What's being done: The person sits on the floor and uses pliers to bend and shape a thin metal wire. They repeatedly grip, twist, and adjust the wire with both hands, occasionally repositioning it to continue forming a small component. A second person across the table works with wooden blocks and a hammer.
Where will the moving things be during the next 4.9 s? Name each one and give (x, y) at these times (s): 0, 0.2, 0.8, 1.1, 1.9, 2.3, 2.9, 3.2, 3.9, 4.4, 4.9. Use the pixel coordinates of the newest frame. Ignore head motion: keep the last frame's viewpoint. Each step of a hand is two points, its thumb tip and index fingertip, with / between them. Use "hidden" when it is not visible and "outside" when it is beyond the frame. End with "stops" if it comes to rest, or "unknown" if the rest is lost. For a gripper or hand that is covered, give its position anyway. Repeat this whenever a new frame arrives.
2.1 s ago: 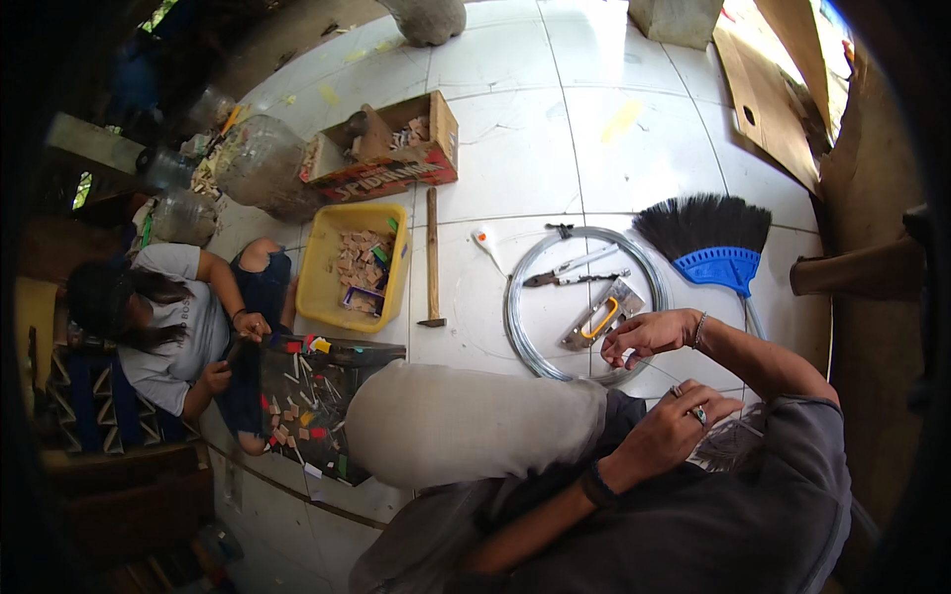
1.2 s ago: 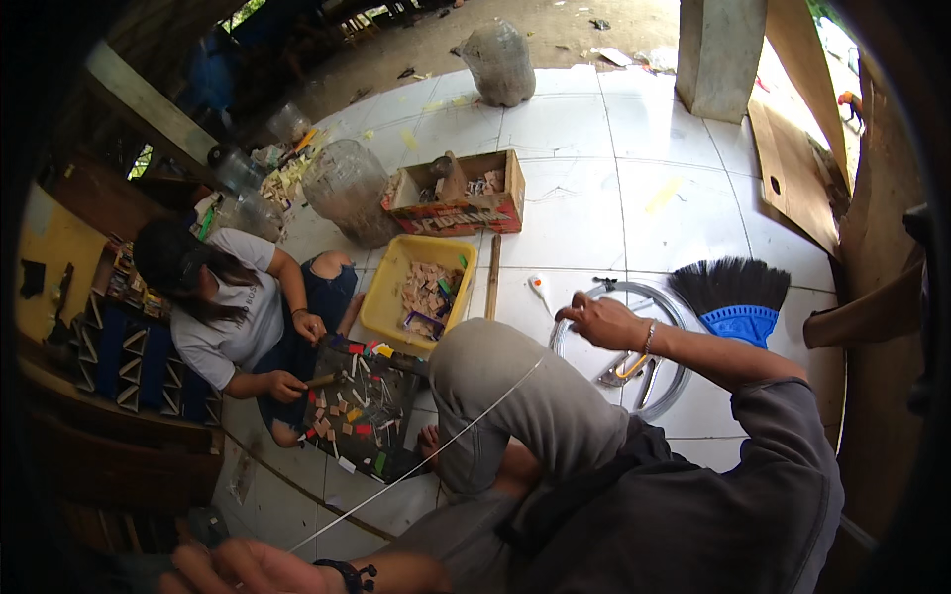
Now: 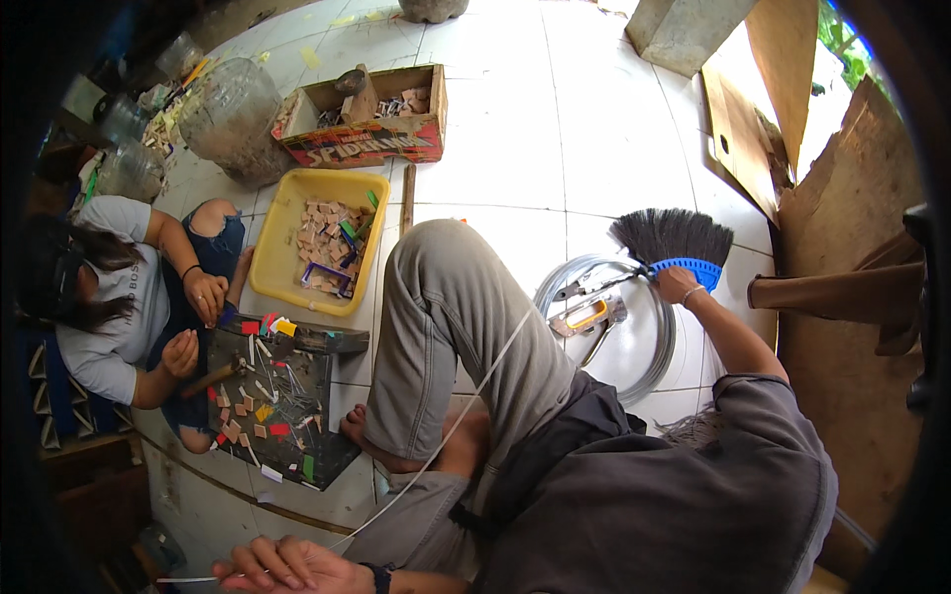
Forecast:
metal pliers with pale handles: (587, 291) (587, 291) (587, 291) (557, 304) (276, 415) (230, 560) (263, 575) (284, 582) (270, 532) stops
thin silver metal wire: (434, 453) (445, 487) (431, 526) (422, 523) (421, 508) (391, 503) (543, 376) (504, 436) (412, 485) (414, 484) (417, 479)
left hand: (230, 579)/(206, 552) (259, 534)/(253, 513) (306, 508)/(292, 472) (302, 508)/(292, 471) (308, 478)/(315, 455) (302, 460)/(310, 441) (306, 474)/(309, 452) (317, 477)/(313, 459) (332, 450)/(316, 438) (335, 447)/(320, 435) (338, 445)/(323, 434)
right hand: (651, 284)/(663, 286) (659, 296)/(670, 288) (625, 286)/(607, 260) (632, 293)/(616, 266) (602, 261)/(602, 253) (238, 552)/(221, 515) (254, 541)/(239, 526) (324, 517)/(294, 498) (393, 430)/(386, 405) (386, 430)/(374, 409) (396, 437)/(375, 409)

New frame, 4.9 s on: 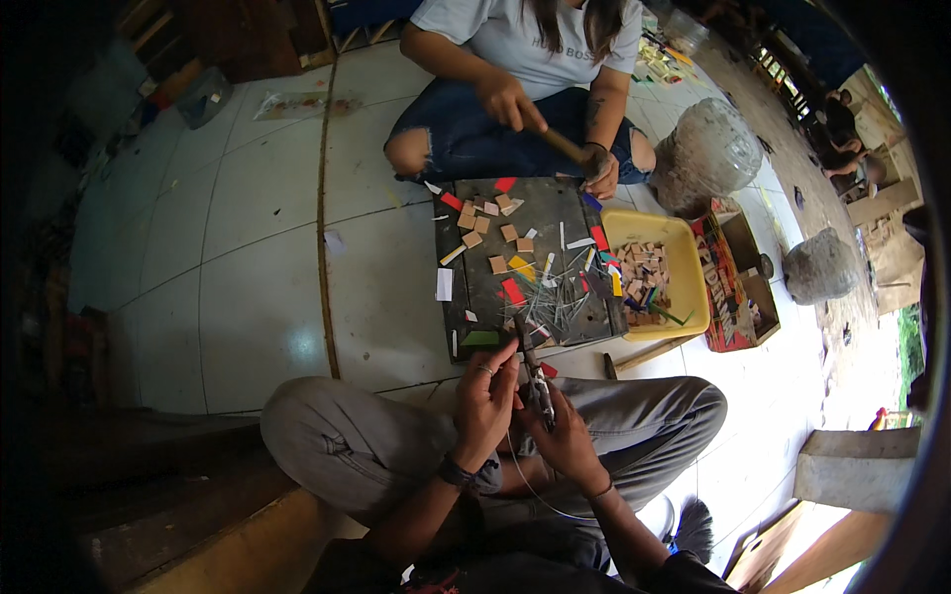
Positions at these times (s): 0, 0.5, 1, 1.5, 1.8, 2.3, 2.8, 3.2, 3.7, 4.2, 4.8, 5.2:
metal pliers with pale handles: (536, 379) (538, 378) (528, 372) (531, 362) (533, 351) (552, 361) (553, 388) (548, 394) (545, 390) (541, 386) (540, 377) (537, 364)
thin silver metal wire: (516, 460) (515, 462) (516, 460) (518, 455) (522, 447) (535, 452) (538, 458) (539, 463) (539, 465) (540, 467) (545, 463) (551, 460)
left hand: (517, 365)/(518, 343) (518, 366)/(519, 344) (511, 364)/(511, 340) (517, 365)/(513, 337) (504, 357)/(506, 351) (515, 365)/(513, 338) (521, 365)/(514, 360) (526, 366)/(519, 360) (529, 367)/(521, 364) (527, 365)/(520, 361) (523, 363)/(518, 350) (528, 377)/(515, 342)
right hand: (528, 416)/(544, 384) (532, 425)/(541, 403) (526, 408)/(538, 406) (531, 401)/(548, 396) (534, 399)/(543, 377) (548, 415)/(550, 380) (555, 439)/(563, 387) (550, 445)/(554, 402) (547, 442)/(551, 399) (546, 432)/(545, 400) (538, 415)/(539, 400) (540, 406)/(540, 392)

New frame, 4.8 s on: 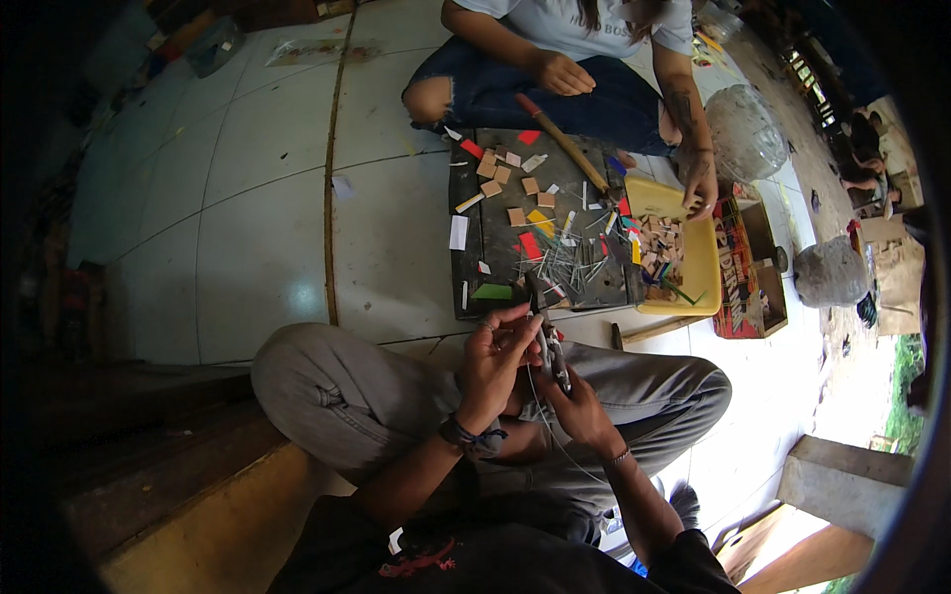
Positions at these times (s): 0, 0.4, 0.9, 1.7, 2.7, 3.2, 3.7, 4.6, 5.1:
metal pliers with pale handles: (548, 340) (546, 327) (552, 311) (629, 302) (633, 253) (617, 254) (624, 252) (588, 351) (569, 348)
thin silver metal wire: (548, 431) (555, 428) (556, 424) (560, 440) (562, 450) (561, 453) (562, 454) (568, 432) (569, 437)
left hand: (535, 322)/(530, 309) (539, 338)/(526, 301) (532, 339)/(537, 324) (551, 346)/(554, 348) (562, 372)/(581, 336) (561, 373)/(579, 334) (560, 356)/(570, 345) (548, 337)/(547, 322) (548, 338)/(545, 310)
right hand: (544, 379)/(544, 364) (546, 370)/(546, 356) (553, 361)/(561, 338) (602, 357)/(592, 343) (602, 301)/(591, 283) (600, 300)/(584, 289) (602, 296)/(589, 276) (586, 383)/(587, 374) (569, 389)/(575, 363)

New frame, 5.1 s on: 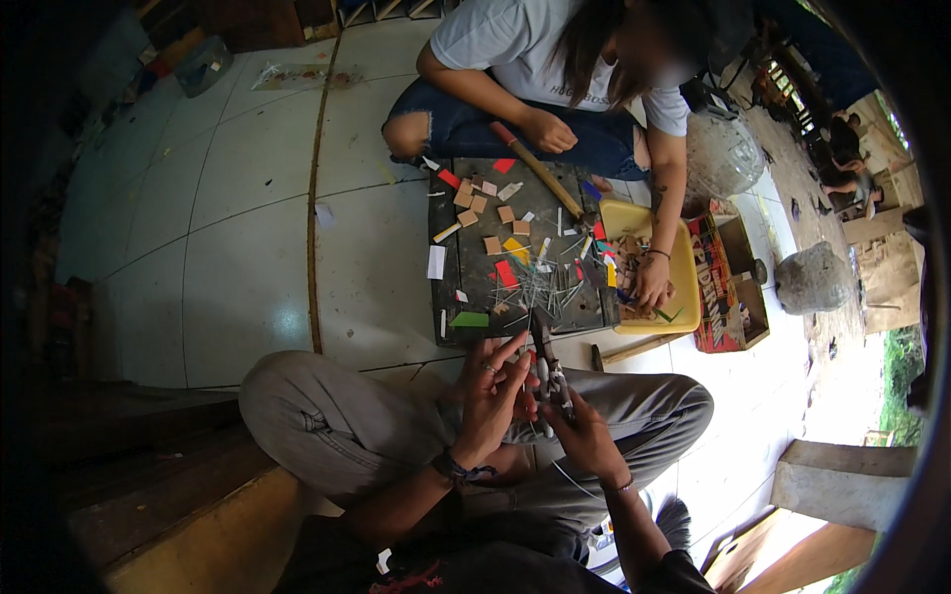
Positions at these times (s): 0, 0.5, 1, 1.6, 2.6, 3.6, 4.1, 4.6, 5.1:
metal pliers with pale handles: (548, 371) (548, 357) (549, 361) (546, 358) (600, 365) (645, 545) (629, 568) (611, 583) (644, 548)
thin silver metal wire: (550, 457) (550, 458) (548, 458) (546, 455) (549, 444) (546, 507) (576, 540) hidden hidden
left hand: (526, 363)/(523, 335) (527, 365)/(526, 334) (523, 361)/(522, 333) (519, 357)/(521, 332) (524, 367)/(527, 348) (567, 513)/(565, 514) (596, 523)/(594, 521) (617, 511)/(623, 512) (623, 505)/(629, 506)
right hand: (550, 411)/(554, 385) (556, 402)/(564, 355) (546, 411)/(560, 363) (546, 404)/(554, 388) (587, 405)/(588, 386) (630, 555)/(639, 558) (612, 588)/(622, 585) outside (623, 562)/(638, 563)

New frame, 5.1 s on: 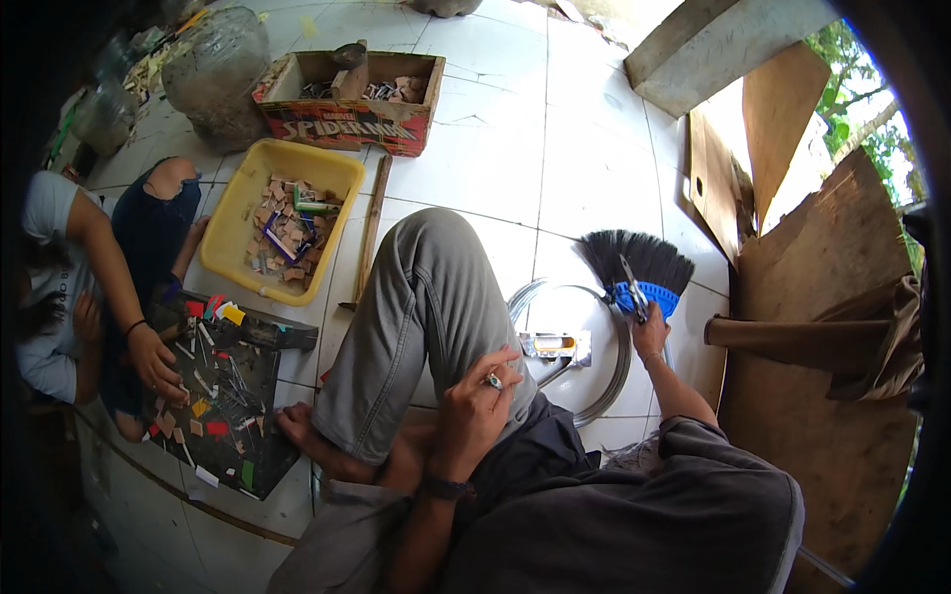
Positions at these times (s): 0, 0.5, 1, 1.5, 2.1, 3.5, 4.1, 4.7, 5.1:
metal pliers with pale handles: (635, 290) (609, 290) (615, 288) (622, 298) (681, 379) (760, 388) (749, 310) (725, 326) (564, 310)
thin silver metal wire: hidden hidden hidden hidden hidden (616, 349) (564, 203) (445, 319) (324, 443)
left hand: (510, 382)/(512, 381) (511, 359)/(521, 342) (501, 346)/(506, 324) (551, 337)/(557, 314) (594, 369)/(594, 353) (581, 376)/(579, 362) (584, 288)/(551, 250) (473, 194)/(504, 178) (165, 423)/(168, 373)
right hand: (637, 319)/(648, 303) (623, 314)/(633, 295) (633, 317)/(637, 298) (641, 326)/(644, 308) (688, 407)/(698, 391) (742, 405)/(758, 404) (730, 328)/(744, 322) (714, 351)/(726, 338) (586, 340)/(586, 311)

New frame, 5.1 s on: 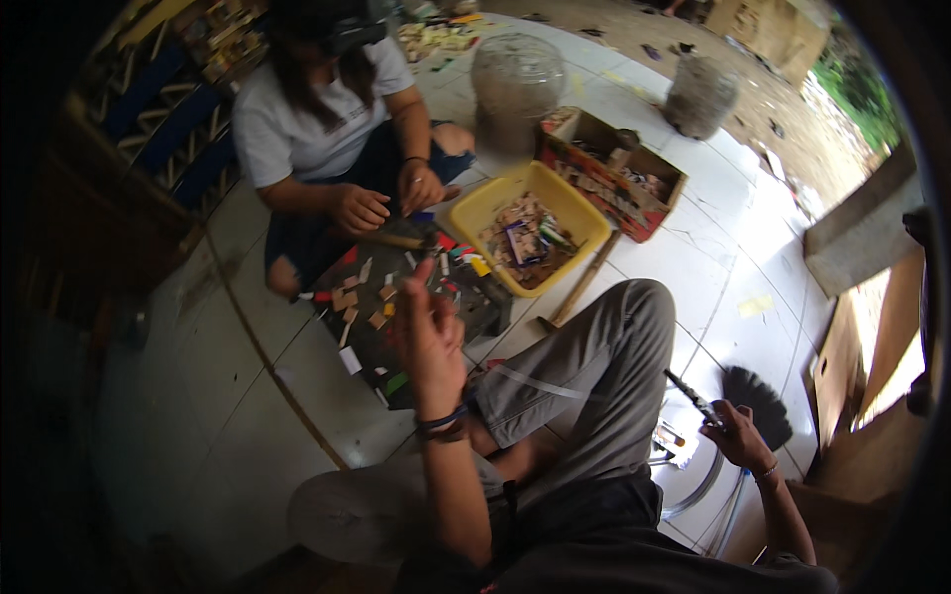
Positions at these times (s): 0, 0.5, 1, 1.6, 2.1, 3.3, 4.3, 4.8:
metal pliers with pale handles: (698, 404) (553, 353) (469, 386) (477, 383) (471, 384) (482, 365) (473, 362) (473, 369)
thin silver metal wire: (528, 383) (471, 458) (476, 447) (480, 458) (478, 457) (479, 465) (492, 450) (498, 452)
left hand: (407, 286)/(427, 260) (373, 382)/(383, 371) (414, 382)/(415, 358) (431, 383)/(427, 368) (430, 383)/(427, 366) (430, 382)/(429, 361) (443, 384)/(435, 359) (446, 384)/(437, 360)
right hand: (703, 434)/(713, 412) (563, 390)/(549, 380) (482, 422)/(474, 396) (488, 414)/(483, 390) (482, 414)/(478, 387) (494, 399)/(489, 362) (484, 398)/(483, 365) (486, 405)/(488, 384)

